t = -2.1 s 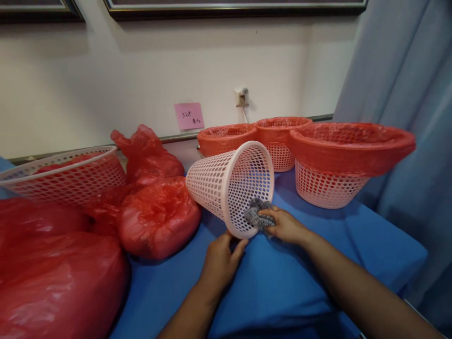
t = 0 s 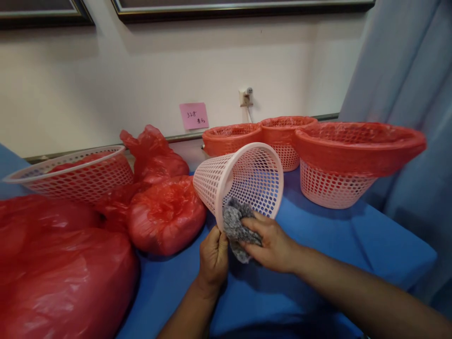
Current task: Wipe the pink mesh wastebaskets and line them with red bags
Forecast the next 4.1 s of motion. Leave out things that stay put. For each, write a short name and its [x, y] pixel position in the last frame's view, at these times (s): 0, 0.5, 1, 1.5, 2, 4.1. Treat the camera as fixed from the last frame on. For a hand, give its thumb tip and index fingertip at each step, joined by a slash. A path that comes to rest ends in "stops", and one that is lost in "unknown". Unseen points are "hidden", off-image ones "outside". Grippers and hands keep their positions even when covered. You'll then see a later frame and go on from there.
pink mesh wastebasket: [239, 185] [239, 192] [238, 194] [240, 182] [238, 194] [230, 194]
gray cleaning cloth: [239, 227] [278, 198] [268, 167] [196, 236] [290, 184] [274, 158]
left hand: [227, 231]/[234, 235] [232, 231]/[236, 241] [230, 231]/[235, 241] [229, 232]/[235, 240] [232, 234]/[237, 244] [232, 233]/[235, 241]
right hand: [243, 244]/[234, 234] [285, 214]/[276, 204] [269, 168]/[267, 157] [222, 250]/[203, 243] [286, 180]/[283, 179] [272, 158]/[272, 144]

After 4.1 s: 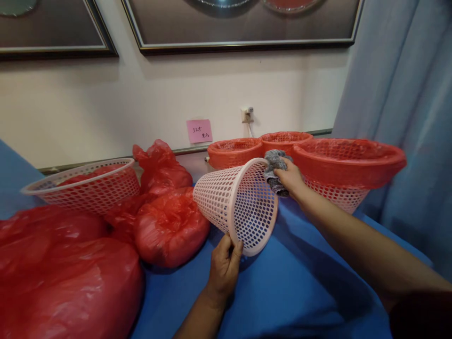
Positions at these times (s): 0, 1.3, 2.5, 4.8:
pink mesh wastebasket: [237, 204] [239, 205] [236, 193] [253, 187]
gray cleaning cloth: [276, 170] [283, 210] [280, 228] [302, 245]
left hand: [240, 241]/[242, 249] [232, 241]/[228, 254] [201, 188]/[202, 202] [153, 262]/[167, 258]
right hand: [274, 170]/[274, 158] [277, 201]/[274, 199] [292, 234]/[284, 218] [227, 262]/[216, 238]

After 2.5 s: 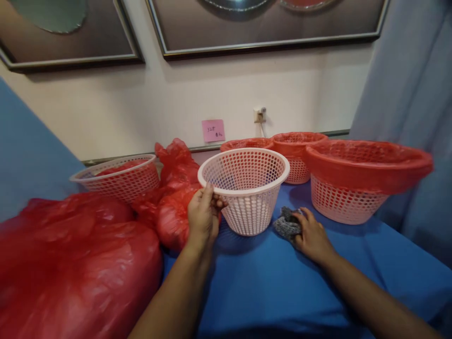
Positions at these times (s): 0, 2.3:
pink mesh wastebasket: [246, 188] [262, 184]
gray cleaning cloth: [287, 225] [307, 241]
left hand: [214, 182]/[215, 195] [172, 243]/[183, 242]
right hand: [299, 233]/[291, 216] [235, 249]/[226, 229]

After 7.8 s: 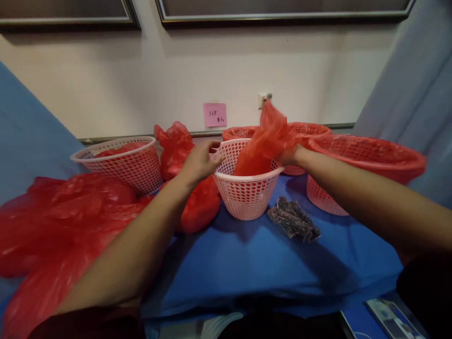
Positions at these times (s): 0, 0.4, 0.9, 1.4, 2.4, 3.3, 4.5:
red plastic liner bag: [279, 158] [261, 153] [244, 148] [248, 149] [248, 154] [247, 153] [259, 159]
left hand: [223, 156]/[222, 146] [238, 157]/[254, 148] [190, 154]/[191, 154] [223, 163]/[224, 168] [212, 186]/[212, 188] [215, 187]/[218, 186] [212, 181]/[218, 180]

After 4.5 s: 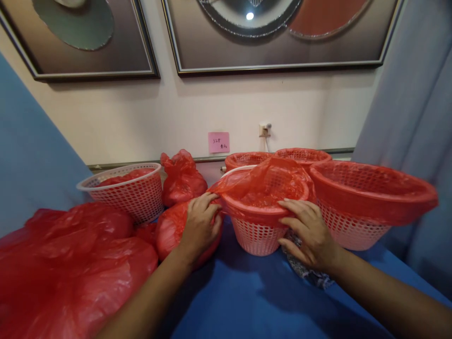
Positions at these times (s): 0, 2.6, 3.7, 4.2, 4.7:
red plastic liner bag: [264, 190] [260, 196] [262, 200] [263, 202] [262, 205]
left hand: [216, 213]/[223, 211] [222, 226]/[217, 223] [214, 186]/[216, 198] [223, 186]/[222, 191] unknown
right hand: [279, 235]/[278, 225] [301, 212]/[289, 205] [276, 236]/[266, 227] [279, 237]/[269, 228] [280, 235]/[271, 223]

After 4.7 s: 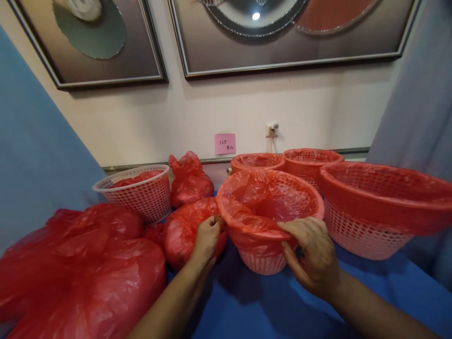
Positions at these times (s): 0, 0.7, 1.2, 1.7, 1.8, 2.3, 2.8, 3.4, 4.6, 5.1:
red plastic liner bag: [270, 209] [270, 211] [268, 212] [269, 213] [268, 213] [266, 208] [269, 208] [266, 202] [273, 195] [269, 203]
right hand: [288, 242]/[280, 229] [295, 252]/[286, 238] [298, 245]/[291, 233] [320, 228]/[329, 217] [313, 244]/[324, 238] [317, 241]/[311, 232] [290, 242]/[283, 228] [278, 234]/[273, 227] [316, 212]/[298, 202] [310, 227]/[300, 226]

